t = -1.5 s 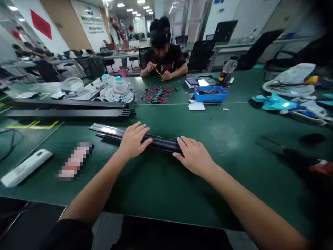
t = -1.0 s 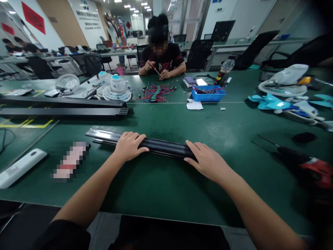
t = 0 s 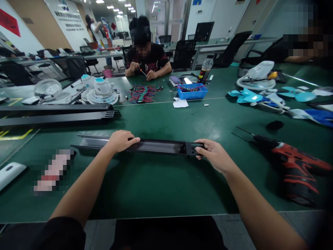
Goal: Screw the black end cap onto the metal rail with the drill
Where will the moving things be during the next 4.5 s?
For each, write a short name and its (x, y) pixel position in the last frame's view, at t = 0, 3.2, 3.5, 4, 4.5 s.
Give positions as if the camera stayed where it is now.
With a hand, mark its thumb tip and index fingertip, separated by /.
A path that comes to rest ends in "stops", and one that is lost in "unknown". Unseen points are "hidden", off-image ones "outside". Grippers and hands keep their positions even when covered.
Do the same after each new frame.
long dark metal rail with black end cap: (138, 146) (123, 142) (122, 143) (117, 140) (116, 138)
orange and black cordless drill: (290, 161) (279, 144) (249, 150) (218, 152) (202, 150)
left hand: (139, 138)/(134, 142) (148, 150)/(148, 140) (147, 149)/(148, 139) (143, 144)/(145, 134) (154, 146)/(149, 137)
right hand: (194, 147)/(193, 143) (278, 143)/(266, 147) (246, 145)/(229, 144) (223, 149)/(202, 146) (199, 145)/(192, 142)

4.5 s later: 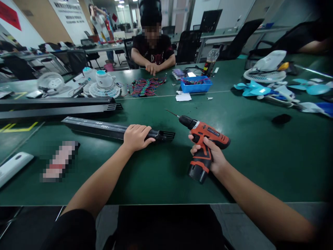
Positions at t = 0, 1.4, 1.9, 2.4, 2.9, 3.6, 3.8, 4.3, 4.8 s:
orange and black cordless drill: (204, 140) (196, 139) (203, 140) (224, 153) (224, 162) (221, 161) stops
left hand: (156, 139)/(150, 130) (158, 140)/(163, 129) (151, 139)/(158, 127) (151, 141)/(158, 127) (164, 142)/(158, 130) (166, 140)/(158, 132) stops
right hand: (201, 137)/(194, 135) (192, 135)/(186, 132) (199, 135)/(190, 133) (232, 147)/(212, 152) (226, 157)/(208, 163) (220, 155)/(204, 163) stops

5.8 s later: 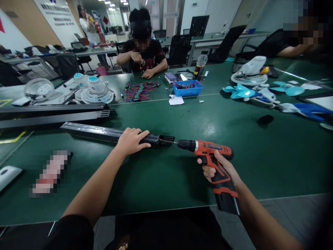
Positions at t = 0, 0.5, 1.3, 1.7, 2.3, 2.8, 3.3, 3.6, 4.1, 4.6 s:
long dark metal rail with black end cap: (118, 135) (108, 140) stops
orange and black cordless drill: (213, 159) (204, 152) (204, 154) stops
left hand: (149, 144)/(147, 133) (143, 145)/(140, 134) (152, 147)/(143, 137) (152, 146)/(142, 137) (152, 147)/(143, 137) (152, 147)/(143, 137) (152, 146)/(143, 137) (152, 146)/(143, 137) (152, 146)/(143, 137) (154, 146)/(155, 135)
right hand: (213, 151)/(200, 161) (197, 149)/(190, 152) (199, 153)/(190, 160) (200, 155)/(194, 160) (202, 156)/(190, 161) (199, 153)/(195, 160) (197, 155)/(195, 161) (198, 157)/(193, 158) (198, 156)/(189, 155) (199, 155)/(189, 160)

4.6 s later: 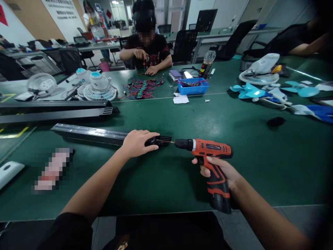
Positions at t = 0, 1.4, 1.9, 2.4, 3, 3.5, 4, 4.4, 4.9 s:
left hand: (158, 146)/(158, 134) (155, 148)/(154, 132) (155, 149)/(153, 132) (155, 149)/(154, 133) (153, 149)/(149, 136) stops
right hand: (204, 157)/(194, 161) (205, 160)/(196, 161) (205, 159)/(202, 164) (206, 161)/(196, 164) (204, 158)/(199, 164) (206, 159)/(200, 165) (204, 153)/(197, 160) (206, 158)/(195, 161) (206, 158)/(200, 164)

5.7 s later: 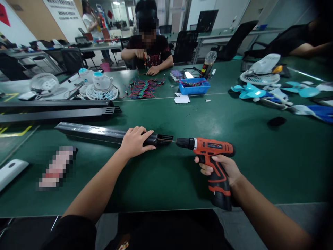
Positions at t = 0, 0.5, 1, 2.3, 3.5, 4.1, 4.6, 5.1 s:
orange and black cordless drill: (211, 155) (212, 152) (209, 147) (208, 150) (210, 151) stops
right hand: (211, 158)/(199, 155) (214, 149)/(196, 151) (208, 143)/(195, 147) (203, 146)/(197, 150) (206, 148)/(200, 156) (203, 149)/(199, 157) (207, 151)/(201, 156) (207, 151)/(202, 157)

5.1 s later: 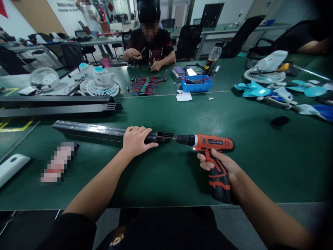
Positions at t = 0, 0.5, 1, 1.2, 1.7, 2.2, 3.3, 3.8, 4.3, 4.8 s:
right hand: (208, 150)/(204, 155) (209, 150)/(201, 153) (209, 150)/(201, 153) (206, 152)/(197, 154) (205, 152)/(197, 152) (209, 154)/(200, 153) (208, 153)/(201, 154) (208, 153)/(203, 155) (206, 150)/(198, 156) (207, 153)/(196, 157)

